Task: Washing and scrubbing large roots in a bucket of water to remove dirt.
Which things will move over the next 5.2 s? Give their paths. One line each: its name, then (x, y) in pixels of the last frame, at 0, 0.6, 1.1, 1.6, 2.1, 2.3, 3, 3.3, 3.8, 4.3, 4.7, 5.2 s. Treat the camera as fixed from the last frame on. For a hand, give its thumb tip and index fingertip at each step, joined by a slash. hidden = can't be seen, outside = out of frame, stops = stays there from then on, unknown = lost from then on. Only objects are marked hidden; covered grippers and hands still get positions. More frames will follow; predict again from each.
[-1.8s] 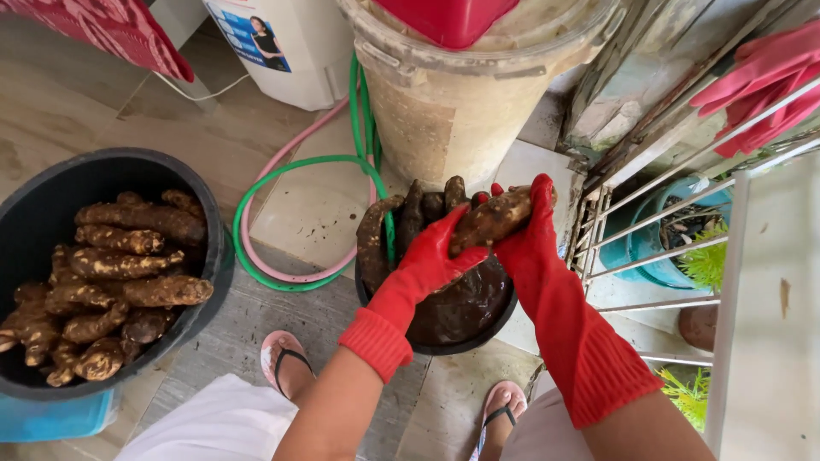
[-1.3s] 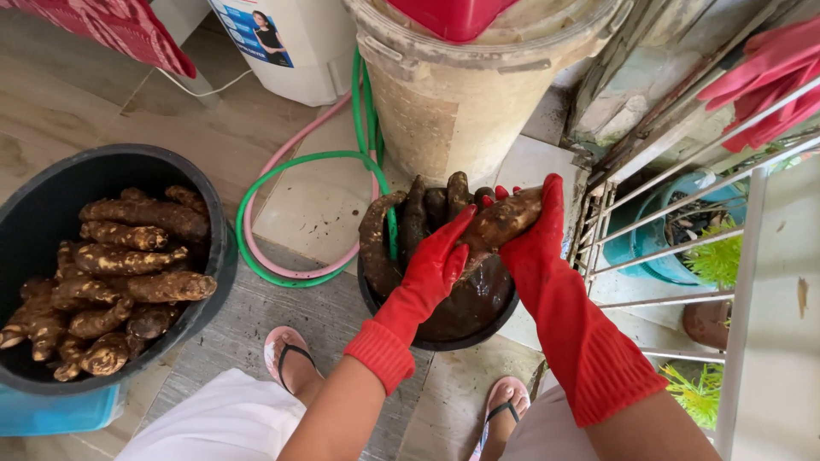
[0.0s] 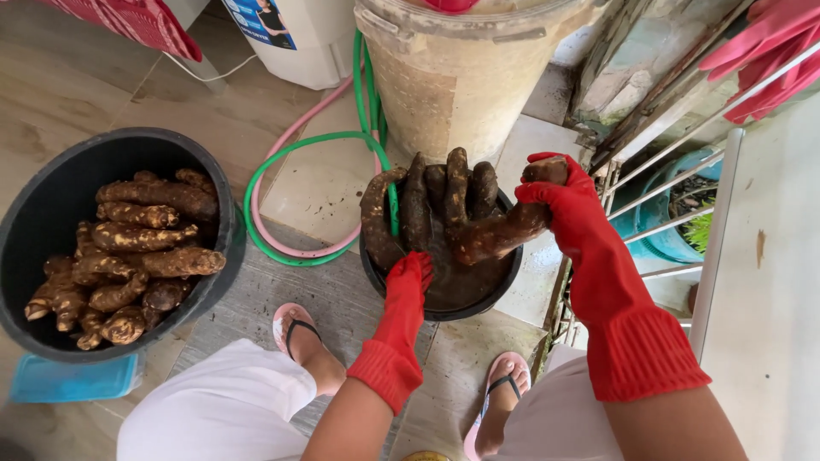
thick curved speckled brown root: (512, 225) (516, 187) (470, 215) (464, 222) (479, 199) (476, 200) (464, 220) (454, 231) (416, 252) (413, 275) (407, 290) (411, 250)
left hand: (416, 250)/(425, 250) (522, 200)/(506, 165) (424, 204)/(441, 198) (435, 192)/(434, 197) (412, 185)/(412, 200) (431, 200)/(417, 201) (437, 250)/(438, 239) (440, 269)/(430, 245) (401, 276)/(385, 248) (408, 290)/(390, 256) (425, 279)/(404, 279) (405, 266)/(387, 234)
right hand: (512, 195)/(528, 159) (497, 165)/(511, 156) (469, 189)/(483, 164) (460, 204)/(473, 175) (503, 155)/(526, 138) (496, 167)/(540, 164) (465, 180)/(502, 154) (458, 184)/(499, 164) (455, 262)/(457, 255) (461, 282)/(464, 279) (445, 293)/(451, 275) (468, 239)/(469, 243)

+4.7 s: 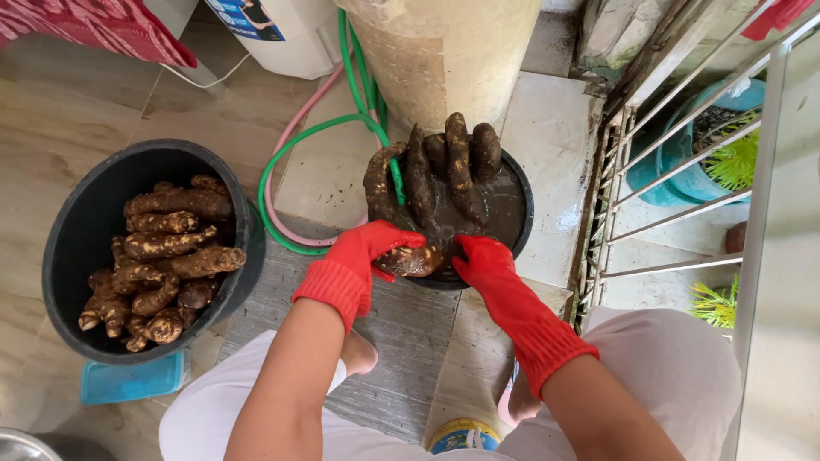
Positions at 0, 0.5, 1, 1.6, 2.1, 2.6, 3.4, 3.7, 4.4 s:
thick curved speckled brown root: (415, 259) (412, 217) (447, 206) (449, 193) (447, 196) (462, 192) (454, 210) (455, 220) (452, 195)
left hand: (427, 243)/(409, 248) (402, 230)/(383, 203) (439, 228)/(425, 208) (458, 237)/(430, 209) (406, 214)/(423, 210) (428, 204)/(421, 198) (413, 214)/(434, 246) (407, 218)/(425, 247) (442, 218)/(430, 213)
right hand: (454, 258)/(460, 241) (470, 200)/(473, 205) (460, 159)/(479, 165) (469, 183)/(467, 172) (460, 170)/(468, 156) (476, 151)/(500, 150) (476, 164)/(474, 164) (491, 146)/(480, 148) (488, 146)/(474, 154)

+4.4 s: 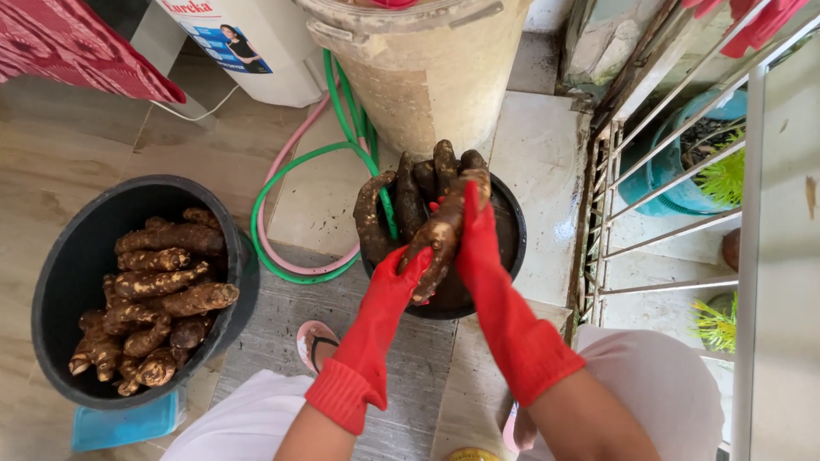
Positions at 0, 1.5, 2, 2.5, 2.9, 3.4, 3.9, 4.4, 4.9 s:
thick curved speckled brown root: (443, 230) (448, 239) (436, 253) (403, 286) (400, 292) (422, 283) (429, 267) (430, 272) (409, 279)
left hand: (434, 254)/(423, 248) (447, 284)/(417, 259) (425, 293)/(405, 268) (403, 308)/(390, 301) (384, 305)/(385, 308) (411, 293)/(412, 298) (415, 281)/(424, 295) (417, 280)/(426, 296) (378, 287)/(415, 305)
right hand: (477, 182)/(463, 188) (477, 208)/(467, 191) (468, 215)/(465, 197) (456, 249)/(452, 243) (463, 234)/(455, 228) (439, 230)/(448, 211) (446, 229)/(468, 214) (451, 236)/(464, 212) (459, 250)/(458, 242)

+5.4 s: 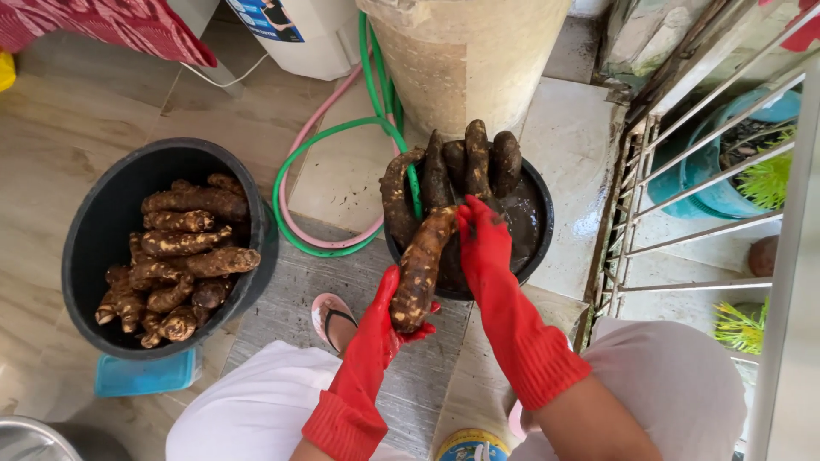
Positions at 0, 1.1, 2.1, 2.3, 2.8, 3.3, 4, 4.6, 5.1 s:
thick curved speckled brown root: (422, 264) (468, 235) (474, 241) (474, 239) (462, 243) (454, 226) (472, 229) (447, 228) (442, 226)
left hand: (390, 268)/(426, 288) (458, 259)/(447, 255) (478, 198)/(487, 163) (486, 193)/(481, 158) (487, 237)/(460, 166) (469, 227)/(436, 179) (468, 208)/(455, 179) (470, 193)/(449, 166) (457, 175)/(453, 165)
right hand: (477, 211)/(470, 203) (472, 219)/(469, 210) (449, 236)/(462, 215) (443, 235)/(459, 216) (441, 255)/(457, 220) (443, 266)/(456, 235) (439, 265)/(462, 227) (432, 279)/(458, 228) (432, 283)/(455, 228)

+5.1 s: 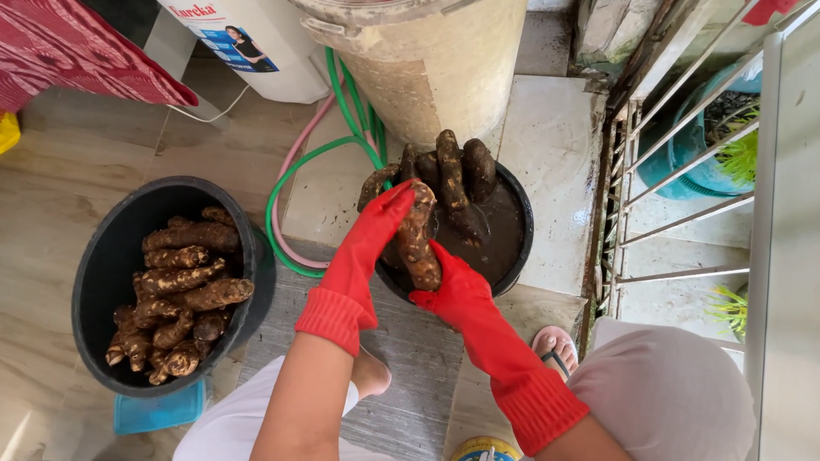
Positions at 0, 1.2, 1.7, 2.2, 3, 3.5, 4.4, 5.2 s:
thick curved speckled brown root: (415, 239) (413, 234) (417, 254) (416, 255) (487, 230) (469, 193) (387, 167) (156, 241)
left hand: (421, 188)/(420, 178) (428, 197)/(417, 178) (409, 225)/(398, 216) (368, 235)/(356, 231) (433, 238)/(435, 236) (483, 223)/(434, 186) (412, 191)/(405, 190) (200, 233)/(203, 236)
right hand: (412, 297)/(430, 239) (412, 282)/(429, 232) (460, 272)/(463, 243) (459, 222)/(483, 216) (452, 211)/(480, 165) (426, 186)/(452, 149) (453, 165)/(470, 155) (437, 246)/(465, 212)

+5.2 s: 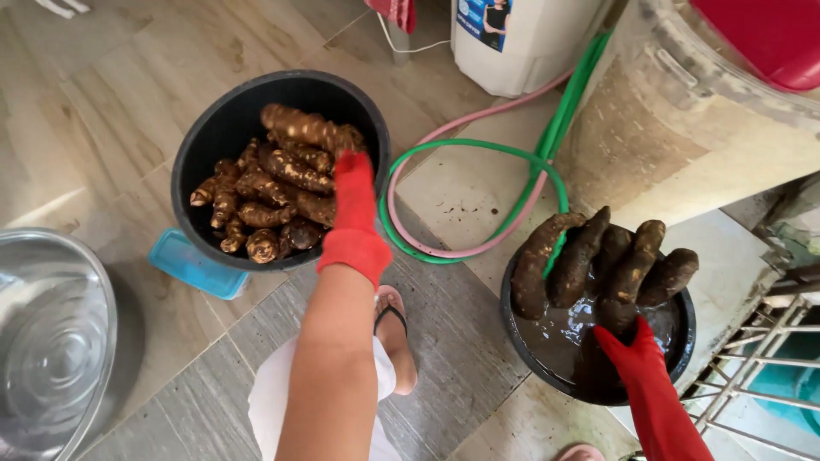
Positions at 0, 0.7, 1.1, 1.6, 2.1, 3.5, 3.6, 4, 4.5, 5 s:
thick curved speckled brown root: (314, 133) (337, 114) stops
long dark muddy root: (628, 278) (612, 270) (635, 269) (596, 290) (599, 285) (597, 281) (594, 291) (592, 294) (573, 306) (638, 323)
left hand: (372, 158)/(368, 161) (571, 288)/(580, 285) (629, 315)/(603, 270) (652, 222)/(638, 230) (646, 248)/(620, 213) (623, 280)/(599, 237) (639, 281)/(623, 270) (635, 255)/(612, 226) (564, 229)/(565, 236) (553, 265)/(555, 276)
right hand: (596, 328)/(634, 312) (594, 299)/(609, 302) (634, 303)/(634, 290) (589, 319)/(580, 308) (562, 335)/(580, 310) (558, 341)/(580, 312) (566, 349)/(582, 317) (558, 343)/(577, 314) (659, 317)/(638, 311) (712, 302)/(753, 293)

